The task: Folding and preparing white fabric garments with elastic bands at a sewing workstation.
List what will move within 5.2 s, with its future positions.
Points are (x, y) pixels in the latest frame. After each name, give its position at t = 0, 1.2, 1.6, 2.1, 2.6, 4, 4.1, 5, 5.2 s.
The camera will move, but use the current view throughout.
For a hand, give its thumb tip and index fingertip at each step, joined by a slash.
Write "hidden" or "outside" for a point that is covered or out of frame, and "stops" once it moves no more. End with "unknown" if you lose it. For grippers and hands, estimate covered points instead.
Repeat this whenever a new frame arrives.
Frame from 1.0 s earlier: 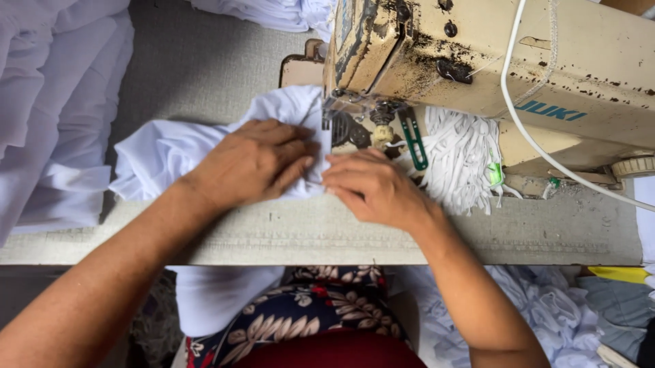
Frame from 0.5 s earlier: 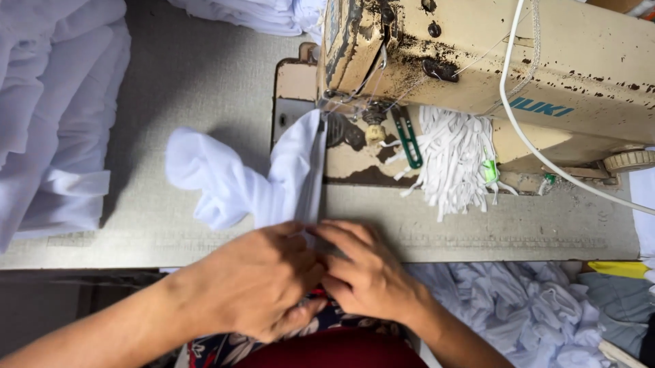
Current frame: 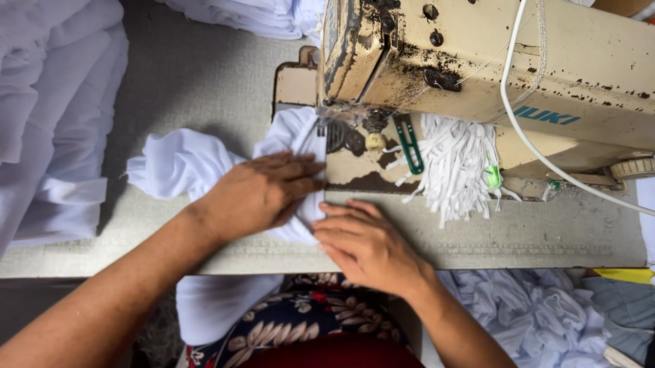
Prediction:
white fabric garment: (230, 172) (208, 148) (216, 141) stops
white fabric garment: hidden hidden hidden (219, 282) (244, 282) (273, 336) (255, 338) (343, 239) (326, 223)
left hand: (306, 203)/(330, 180) (298, 142)/(304, 134) (250, 255)/(260, 246) (285, 274)/(262, 265) (231, 267)/(243, 272) outside/(414, 359) outside/(362, 317) (321, 186)/(313, 192) (307, 138)/(303, 132)
right hand: (321, 248)/(313, 239) (308, 187)/(297, 177) (299, 364)/(283, 353) (280, 294)/(279, 276) (277, 271)/(281, 264) (305, 355)/(295, 347) (314, 352)/(302, 341) (369, 174)/(367, 192) (342, 144)/(353, 148)

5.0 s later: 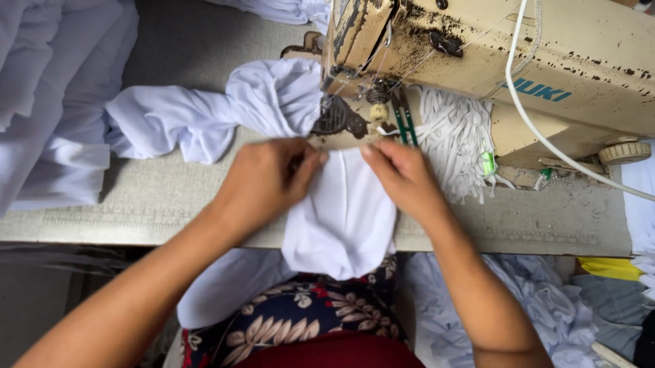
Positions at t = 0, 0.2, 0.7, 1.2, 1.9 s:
white fabric garment: (220, 112) (220, 112) (221, 57) (230, 63) (230, 63)
white fabric garment: (340, 213) (323, 203) (317, 183) (319, 192) (319, 192)
white elastic band: hidden hidden hidden (387, 189) (282, 186)
left hand: (320, 159)/(311, 166) (306, 117)/(303, 112) (306, 88)/(310, 79) (355, 208)/(374, 156) (129, 179)/(122, 188)
right hand: (366, 151)/(365, 169) (341, 125)/(351, 131) (381, 100)/(391, 99) (368, 191)/(362, 183) (406, 198)/(406, 185)

